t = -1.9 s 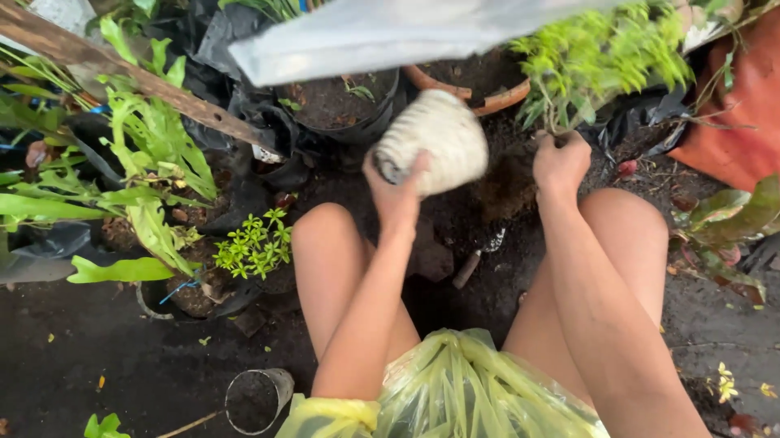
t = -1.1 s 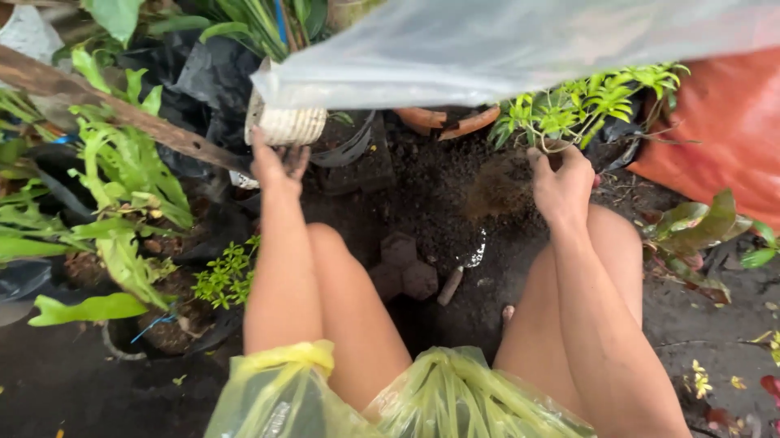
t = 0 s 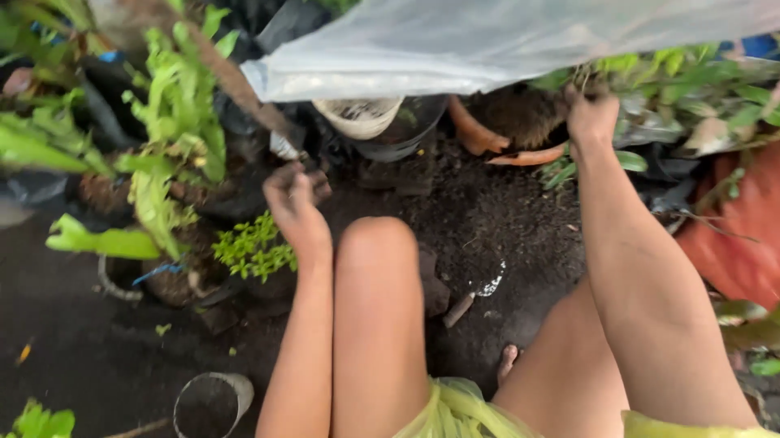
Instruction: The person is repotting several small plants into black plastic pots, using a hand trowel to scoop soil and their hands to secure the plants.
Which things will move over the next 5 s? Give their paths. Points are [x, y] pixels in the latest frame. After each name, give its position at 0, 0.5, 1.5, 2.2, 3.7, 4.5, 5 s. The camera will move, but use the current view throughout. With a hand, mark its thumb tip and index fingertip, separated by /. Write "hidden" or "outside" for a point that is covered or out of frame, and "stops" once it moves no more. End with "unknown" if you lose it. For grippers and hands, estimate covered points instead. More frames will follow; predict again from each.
leafy green plant with brown root ball: [579, 91] hidden hidden [563, 32] stops
smooth white plastic pot: [213, 405] [213, 405] [233, 389] [463, 127] [531, 207] [542, 199] [484, 133]
long-stemmed plant with broad lime leaves: [55, 423] [55, 423] [117, 398] [650, 52] [655, 192] [661, 169] [695, 157]
left hand: [301, 174]/[295, 172] [365, 323]/[362, 321] [230, 426]/[232, 423] [391, 123]/[354, 87] [538, 211]/[488, 174] [551, 214]/[505, 167] [452, 125]/[464, 139]
right hand: [566, 88]/[566, 88] [364, 155]/[351, 155] [249, 361]/[255, 335] [590, 89]/[517, 73] [603, 192]/[604, 195] [575, 203]/[571, 206] [582, 205]/[577, 207]

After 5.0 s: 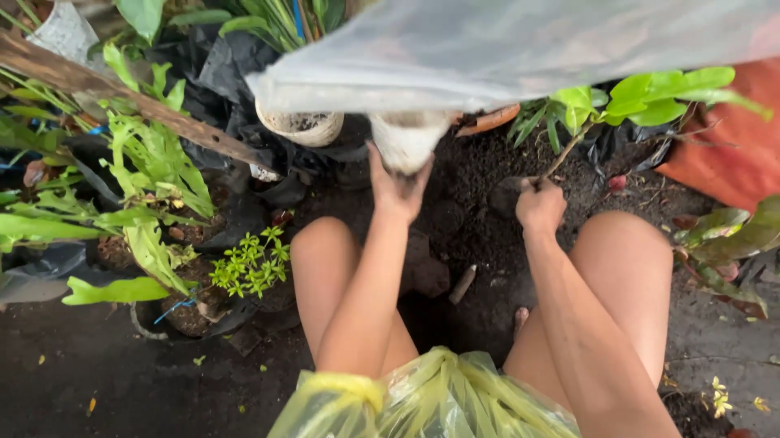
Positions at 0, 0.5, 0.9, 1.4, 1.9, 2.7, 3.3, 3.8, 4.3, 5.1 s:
smooth white plastic pot: [408, 136] [370, 41] [361, 11] [294, 103] [307, 99] stops
long-stemmed plant with broad lime leaves: [594, 122] [611, 111] [628, 100] [640, 78] [646, 94] [696, 132] hidden hidden hidden [748, 115]
black plastic pot: [266, 290] [266, 290] [266, 290] [266, 290] [266, 290] [266, 290] [266, 290] [296, 287] [271, 252] [454, 170]
bushy plant with small lime leaves: [251, 264] [251, 264] [251, 264] [251, 264] [251, 264] [251, 264] [251, 264] [251, 264] [274, 207] [581, 133]
left hand: [365, 138]/[392, 146] [356, 68]/[366, 102] [365, 40]/[331, 23] [317, 115]/[307, 107] [431, 194]/[428, 182] [435, 204]/[425, 175] [305, 322]/[312, 321] [272, 306]/[272, 308] [253, 289]/[248, 286] [433, 154]/[419, 155]
right hand: [529, 183]/[527, 186] [535, 175]/[531, 180] [532, 176]/[532, 179] [554, 151]/[555, 156] [558, 136]/[556, 139] [640, 149]/[630, 157] [329, 245]/[331, 243] [333, 273]/[335, 264] [323, 238]/[324, 234] [505, 150]/[497, 158]

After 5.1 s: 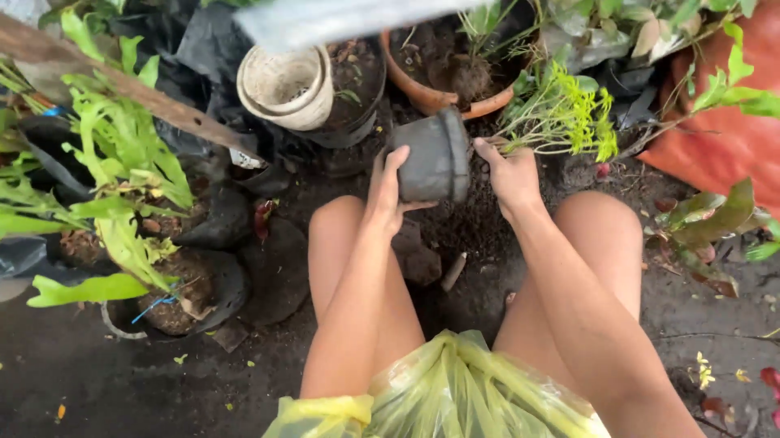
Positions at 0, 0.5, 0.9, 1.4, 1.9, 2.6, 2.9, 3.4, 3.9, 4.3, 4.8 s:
black plastic pot: [431, 158] [417, 161] [427, 167] [404, 159] [407, 145] [361, 62] [353, 70] [343, 65] stops
bushy plant with small lime leaves: [555, 118] [550, 113] [564, 111] [568, 114] [586, 99] [596, 91] [651, 59] [552, 49] hidden hidden hidden
red and green croton plant: hidden hidden hidden hidden hidden hidden hidden hidden outside outside [699, 382]
left hand: [409, 141]/[396, 144] [421, 157]/[370, 135] [436, 166]/[381, 137] [395, 157]/[356, 152] [377, 130]/[369, 141] [411, 63]/[376, 30] [391, 88]/[366, 70] [434, 160]/[415, 141] [670, 293]/[651, 295] [627, 419]/[613, 406] [613, 362]/[609, 338]
right hand: [482, 137]/[475, 146] [500, 148]/[511, 136] [522, 145]/[531, 148] [528, 141]/[539, 143] [537, 132]/[555, 131] [540, 149]/[549, 145] [579, 92]/[582, 97] [545, 24]/[553, 19] [684, 162]/[694, 137] [724, 432]/outside [628, 392]/[628, 398]

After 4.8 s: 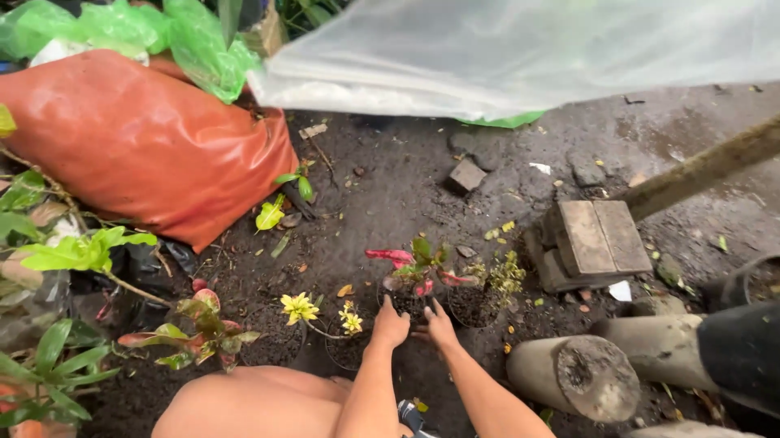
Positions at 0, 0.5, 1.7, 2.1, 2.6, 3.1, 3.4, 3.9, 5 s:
black plastic pot: [412, 298] [418, 311] outside outside outside outside outside outside outside
red and green croton plant: [418, 265] [428, 273] outside outside outside outside outside outside outside
left hand: [402, 311]/[385, 298] [402, 310]/[389, 306] outside outside outside outside outside outside outside
right hand: [428, 308]/[435, 299] [433, 314]/[431, 301] outside outside outside outside outside outside outside

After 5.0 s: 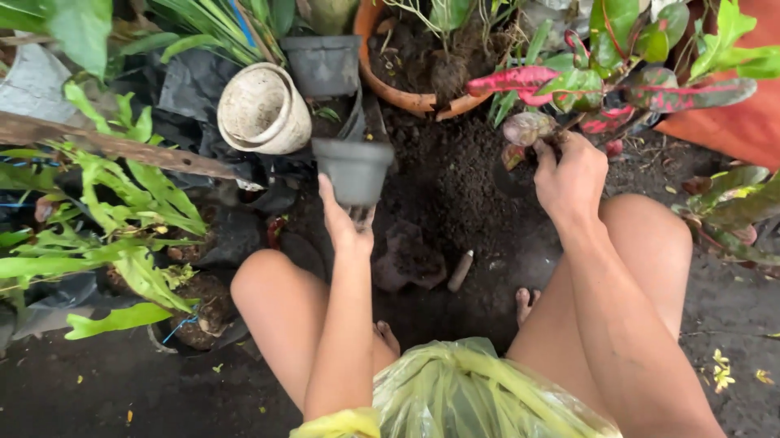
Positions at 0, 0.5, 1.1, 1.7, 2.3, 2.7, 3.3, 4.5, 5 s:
black plastic pot: [353, 169] [416, 257] [369, 142] outside outside [331, 59] [328, 64] [311, 55] [311, 55]
red and green croton plant: [579, 97] [573, 101] [585, 99] [589, 101] [609, 103] [601, 108] [614, 103] [618, 182] [653, 125]
left hand: [323, 168]/[327, 184] [428, 264]/[393, 241] [347, 146]/[344, 158] [329, 16]/outside outside [348, 82]/[335, 61] [353, 102]/[345, 84] [583, 168]/[583, 151] [627, 300]/[605, 295]
right hand: [542, 146]/[546, 157] [534, 153]/[544, 164] [548, 148]/[549, 161] [549, 158]/[551, 151] [561, 156]/[564, 152] [547, 164]/[556, 171] [554, 155]/[566, 157] [583, 206]/[586, 202] [634, 304]/[626, 281]

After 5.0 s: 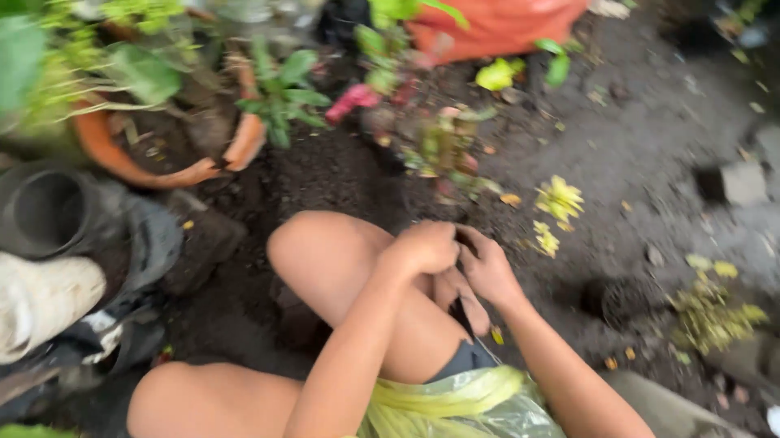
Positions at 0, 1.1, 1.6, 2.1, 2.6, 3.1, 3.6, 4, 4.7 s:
black plastic pot: [619, 302] [621, 305] [689, 157] [38, 316] [119, 354] [89, 333] [70, 354] [110, 343] outside
small yellow-green variegated shrub: [711, 310] [672, 311] outside outside [120, 265] [184, 217] [173, 235] [254, 177] [276, 169]
left hand: [453, 247]/[444, 249] [540, 301]/[528, 290] [636, 169]/[596, 165] [71, 222]/[166, 181] [147, 282]/[174, 275] [170, 256]/[128, 261] [200, 270]/[121, 261] [208, 264]/[149, 254] outside/[2, 296]
right hand: [462, 245]/[450, 227] [604, 321]/[611, 329] [689, 209]/[691, 199] [278, 205]/[247, 99] [193, 226]/[231, 230] [211, 215]/[237, 187] [216, 202]/[217, 191] [248, 182]/[271, 160] [256, 171]/[313, 153]

